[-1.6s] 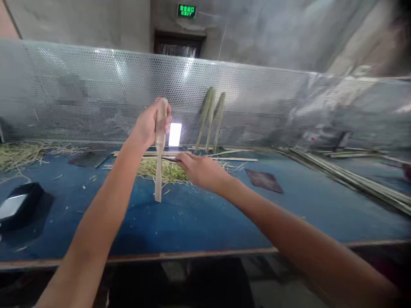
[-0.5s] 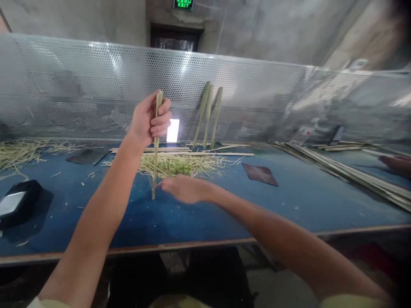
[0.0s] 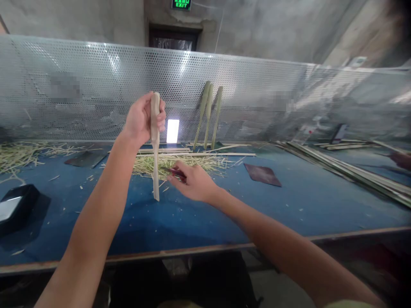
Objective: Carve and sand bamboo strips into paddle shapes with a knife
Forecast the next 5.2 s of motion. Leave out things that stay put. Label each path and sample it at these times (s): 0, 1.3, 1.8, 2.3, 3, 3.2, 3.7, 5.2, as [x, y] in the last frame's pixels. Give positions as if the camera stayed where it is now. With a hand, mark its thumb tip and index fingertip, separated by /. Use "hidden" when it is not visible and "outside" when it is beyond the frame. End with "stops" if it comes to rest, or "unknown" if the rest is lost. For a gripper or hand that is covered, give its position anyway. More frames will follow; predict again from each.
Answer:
bamboo paddle strip: [155, 146] [154, 130] [141, 131] [149, 145] [156, 146] [156, 145] [153, 147] [168, 148]
small red-handled carving knife: [175, 172] [201, 148] [223, 142] [192, 154] [167, 171] [167, 173] [165, 180] [179, 157]
left hand: [154, 93]/[161, 107] [114, 94]/[128, 100] [94, 105]/[109, 107] [130, 99]/[139, 108] [145, 93]/[152, 116] [147, 95]/[152, 117] [138, 92]/[145, 117] [170, 87]/[172, 113]
right hand: [167, 178]/[172, 174] [187, 148]/[187, 152] [219, 135]/[217, 140] [188, 159]/[190, 160] [168, 172]/[168, 172] [168, 174]/[168, 176] [168, 185]/[166, 187] [180, 162]/[184, 162]

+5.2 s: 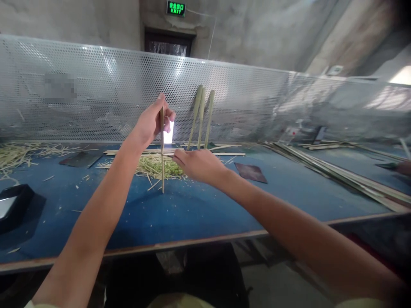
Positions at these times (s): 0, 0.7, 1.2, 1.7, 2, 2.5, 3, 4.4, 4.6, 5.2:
bamboo paddle strip: [162, 145] [162, 144] [162, 144] [156, 143] [152, 141] [147, 138] [101, 130] [164, 147] stops
small red-handled carving knife: [173, 155] [173, 185] [174, 190] [189, 193] [194, 176] [179, 176] [223, 164] [172, 156] [174, 201] [172, 154]
thin bamboo sliver: hidden hidden hidden hidden hidden [182, 200] [212, 176] hidden hidden hidden
right hand: [174, 158]/[178, 159] [171, 183]/[175, 192] [173, 192]/[175, 199] [189, 191]/[195, 198] [189, 179]/[194, 186] [174, 184]/[175, 190] [209, 161]/[213, 171] [174, 161]/[176, 163] [175, 192]/[182, 199] [172, 157]/[178, 159]

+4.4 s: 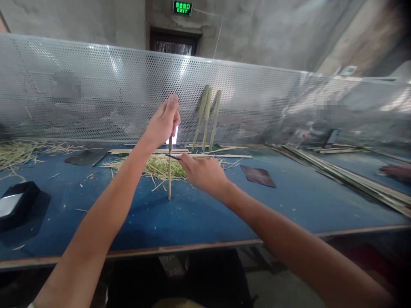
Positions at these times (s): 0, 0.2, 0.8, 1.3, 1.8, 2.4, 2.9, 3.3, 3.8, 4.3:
bamboo paddle strip: [171, 148] [169, 148] [170, 149] [167, 149] [168, 149] [168, 147] [166, 148] [165, 146] [163, 145] [166, 145]
small red-handled carving knife: [177, 157] [180, 204] [178, 156] [174, 167] [176, 173] [174, 187] [175, 177] [173, 192] [178, 201] [177, 179]
left hand: [178, 92]/[177, 116] [170, 91]/[172, 114] [172, 92]/[174, 114] [170, 91]/[171, 114] [169, 94]/[172, 114] [169, 92]/[171, 114] [166, 91]/[170, 114] [166, 94]/[168, 114] [162, 96]/[165, 116] [166, 99]/[169, 113]
right hand: [180, 163]/[181, 165] [180, 194]/[187, 203] [178, 158]/[185, 161] [173, 168]/[178, 178] [179, 176]/[183, 180] [177, 190]/[177, 196] [178, 178]/[181, 180] [176, 195]/[178, 197] [178, 203]/[183, 202] [182, 183]/[181, 182]

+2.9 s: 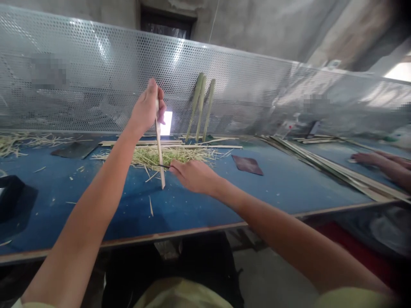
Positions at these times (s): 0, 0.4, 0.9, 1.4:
small red-handled carving knife: [168, 167] [166, 182] [171, 190] [170, 169]
left hand: [157, 73]/[162, 99] [158, 76]/[160, 100] [154, 80]/[157, 102] [158, 83]/[161, 99]
right hand: [172, 167]/[174, 170] [169, 184]/[172, 186] [172, 191]/[176, 191] [175, 172]/[175, 171]

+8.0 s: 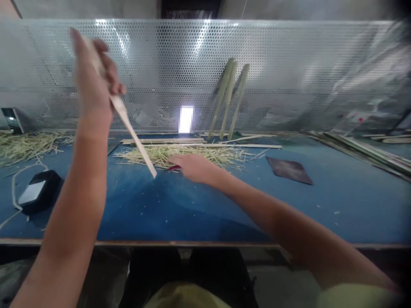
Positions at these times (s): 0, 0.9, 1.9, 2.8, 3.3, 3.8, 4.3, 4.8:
bamboo paddle strip: [120, 108] [180, 140] [179, 137] [184, 134] [187, 134] [183, 133] [181, 131] [177, 131]
small red-handled carving knife: [173, 168] [217, 163] [213, 172] [179, 185] [185, 145] [177, 188] [182, 142] [174, 169]
left hand: [88, 29]/[121, 49] [196, 56]/[187, 86] [186, 53]/[179, 80] [205, 61]/[196, 85] [209, 65]/[201, 84] [201, 61]/[195, 83] [197, 62]/[190, 83] [193, 61]/[196, 73]
right hand: [182, 166]/[167, 162] [212, 164]/[212, 166] [210, 175]/[206, 172] [175, 186]/[175, 174] [192, 155]/[184, 147] [174, 191]/[174, 181] [188, 149]/[185, 145] unknown

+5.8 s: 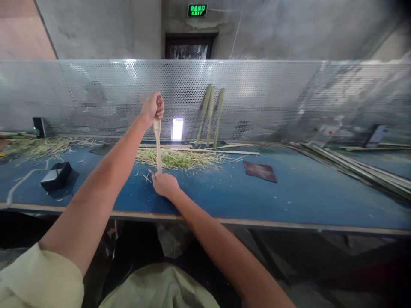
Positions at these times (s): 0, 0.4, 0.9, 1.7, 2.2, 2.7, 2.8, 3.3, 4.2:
small red-handled carving knife: [152, 173] [167, 161] [166, 142] [161, 170] [162, 137] [165, 172] [170, 159] [163, 155] [172, 166]
right hand: [151, 181]/[155, 180] [163, 162]/[165, 164] [168, 147]/[167, 146] [158, 173]/[162, 169] [160, 138]/[160, 144] [161, 175]/[164, 168] [165, 167]/[168, 163] [160, 154]/[162, 160] [171, 170]/[173, 168]

